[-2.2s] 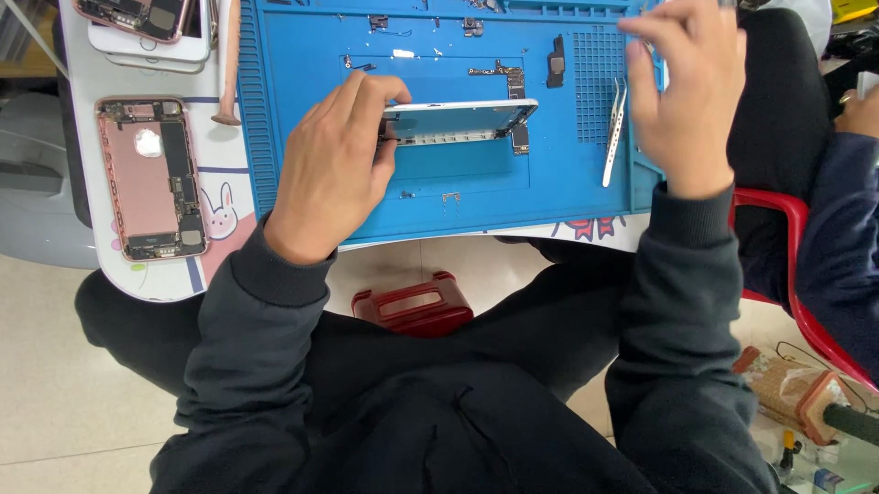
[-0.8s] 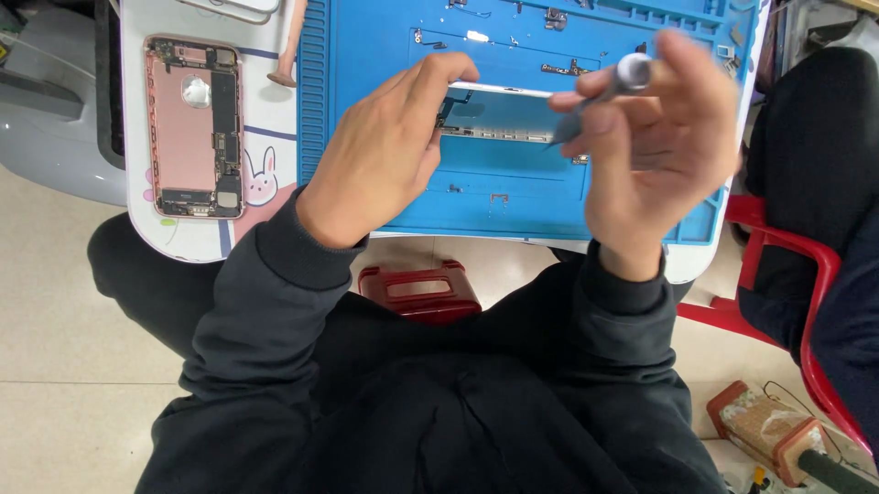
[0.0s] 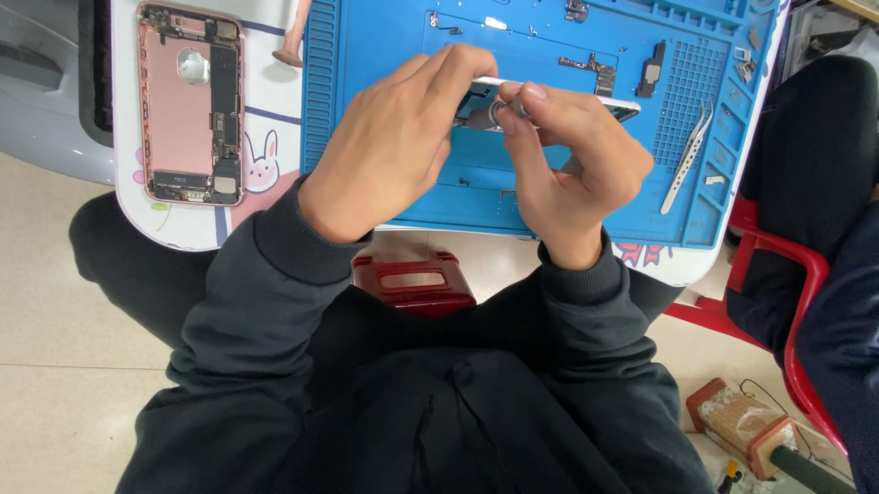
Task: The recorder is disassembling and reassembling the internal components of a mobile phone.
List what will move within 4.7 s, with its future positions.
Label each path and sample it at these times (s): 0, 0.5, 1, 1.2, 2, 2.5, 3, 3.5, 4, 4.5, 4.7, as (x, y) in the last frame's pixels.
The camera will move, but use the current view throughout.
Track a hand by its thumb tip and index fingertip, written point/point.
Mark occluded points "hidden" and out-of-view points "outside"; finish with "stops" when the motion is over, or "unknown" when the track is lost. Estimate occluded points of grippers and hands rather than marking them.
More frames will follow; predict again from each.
silver phone housing: (541, 108) (538, 112) (537, 112) (534, 112) (522, 121) (526, 119) (522, 122) (528, 122) (526, 124) (523, 125) (529, 120)
gray precision screwdriver: (497, 113) (496, 110) (494, 109) (493, 109) (474, 103) (478, 101) (471, 101) (475, 104) (472, 106) (473, 103) (480, 102)
left hand: (428, 128)/(484, 69) (429, 129)/(482, 75) (431, 126)/(480, 77) (428, 127)/(477, 78) (432, 121)/(472, 86) stops
right hand: (503, 109)/(526, 91) (501, 104)/(525, 94) (502, 103)/(524, 92) (502, 103)/(523, 92) (477, 97)/(491, 92) (482, 98)/(491, 80) (467, 99)/(479, 94) (479, 105)/(482, 91) (472, 103)/(478, 93) (473, 105)/(482, 95) (488, 106)/(489, 85)

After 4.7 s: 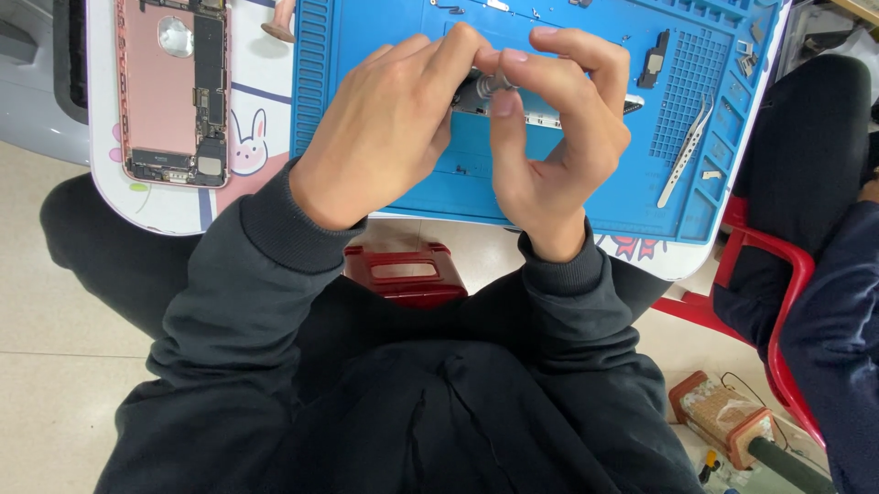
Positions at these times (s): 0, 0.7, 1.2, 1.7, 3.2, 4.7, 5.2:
gray precision screwdriver: (489, 85) (485, 84) (511, 91) (506, 93) (483, 97) (491, 90) (498, 104)
right hand: (497, 89)/(501, 66) (481, 90)/(498, 65) (520, 80)/(549, 65) (514, 88)/(547, 76) (480, 94)/(507, 87) (488, 90)/(506, 73) (505, 91)/(531, 80)

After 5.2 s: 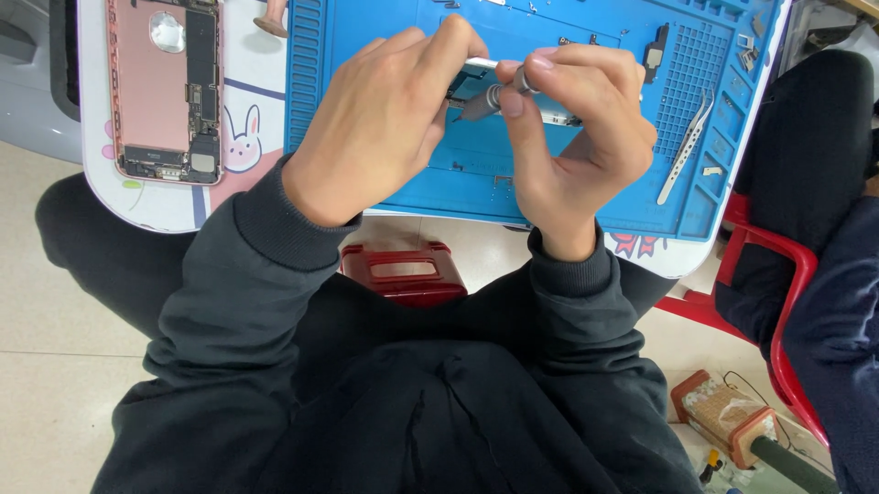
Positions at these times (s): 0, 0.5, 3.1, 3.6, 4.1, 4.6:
left hand: (425, 100)/(467, 51) (433, 101)/(467, 51) (457, 104)/(478, 40) stops

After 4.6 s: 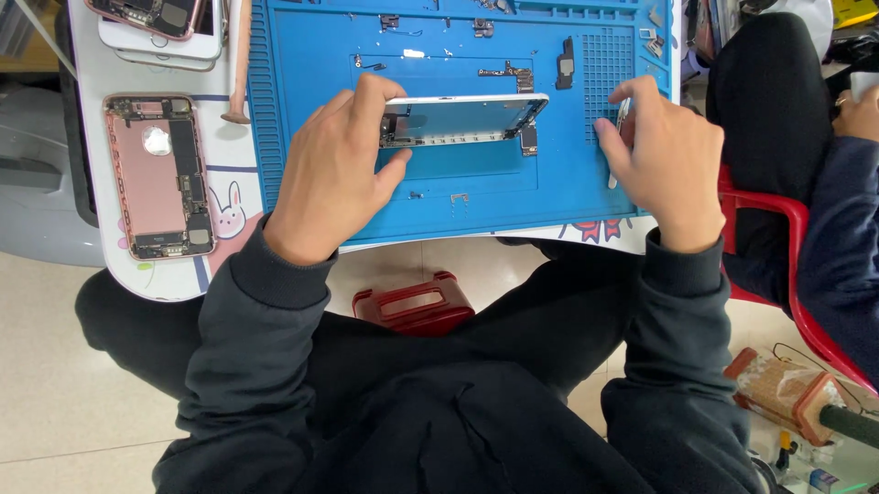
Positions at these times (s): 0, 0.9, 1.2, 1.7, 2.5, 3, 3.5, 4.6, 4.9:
curved metal tweezers: (621, 133) (541, 217) (509, 170) (469, 156) (444, 165) (445, 172) (446, 163) (451, 169) (448, 173)
right hand: (610, 115)/(624, 98) (538, 204)/(547, 184) (482, 171)/(478, 150) (450, 156)/(461, 149) (429, 167)/(432, 159) (426, 177)/(430, 166) (428, 167)/(430, 154) (423, 173)/(426, 161) (422, 177)/(428, 165)

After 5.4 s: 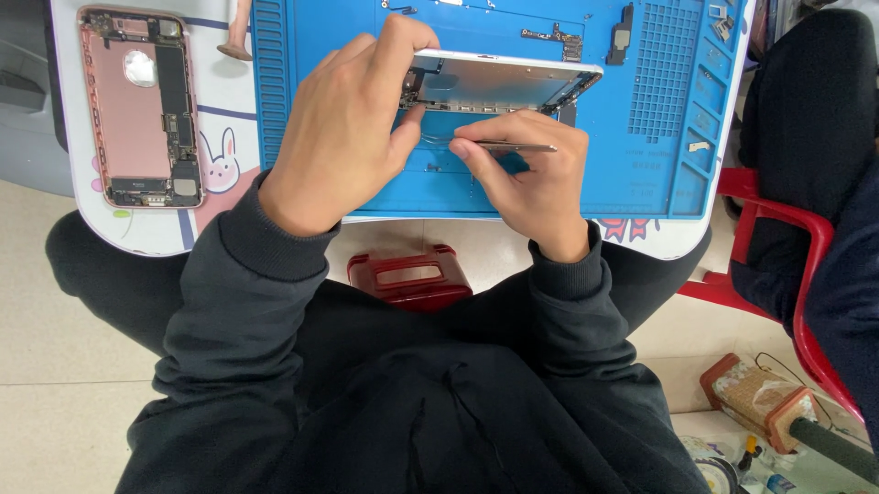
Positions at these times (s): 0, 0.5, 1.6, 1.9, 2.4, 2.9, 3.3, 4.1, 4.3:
curved metal tweezers: (492, 145) (490, 141) (712, 90) (712, 88) (742, 92) (701, 95) (683, 98) stops
left hand: (406, 109)/(422, 49) (407, 109)/(421, 48) (410, 95)/(423, 44) (410, 96)/(423, 43) (399, 102)/(424, 47) (395, 97)/(425, 42) (395, 90)/(434, 41) (377, 103)/(418, 45) (377, 104)/(414, 36)
right hand: (454, 146)/(461, 132) (455, 143)/(460, 126) (677, 69)/(686, 64) (683, 63)/(689, 63) (710, 69)/(719, 68) (694, 91)/(698, 58) (672, 113)/(678, 75) outside outside

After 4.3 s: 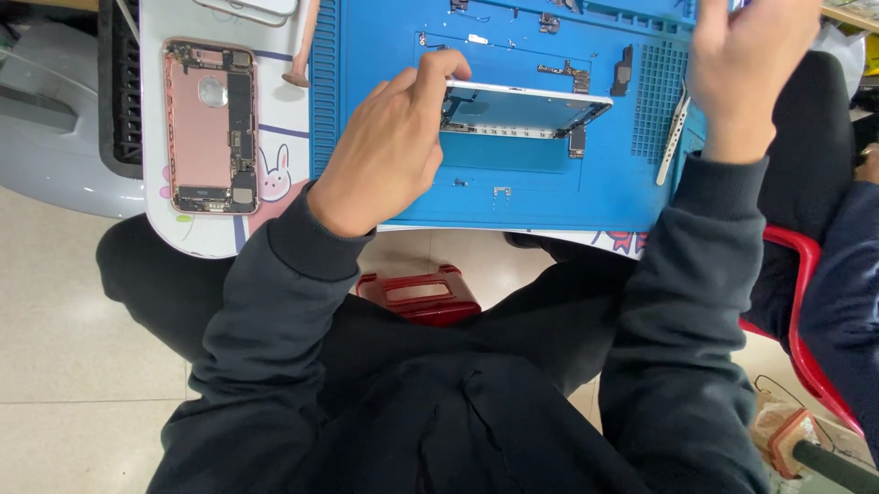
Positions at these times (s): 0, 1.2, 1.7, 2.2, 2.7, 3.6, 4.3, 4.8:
right hand: outside/(730, 22) (471, 75)/(498, 54) (459, 84)/(483, 67) (460, 82)/(483, 65) (460, 79)/(484, 62) (457, 76)/(489, 79) (461, 70)/(491, 73) (453, 76)/(476, 65)

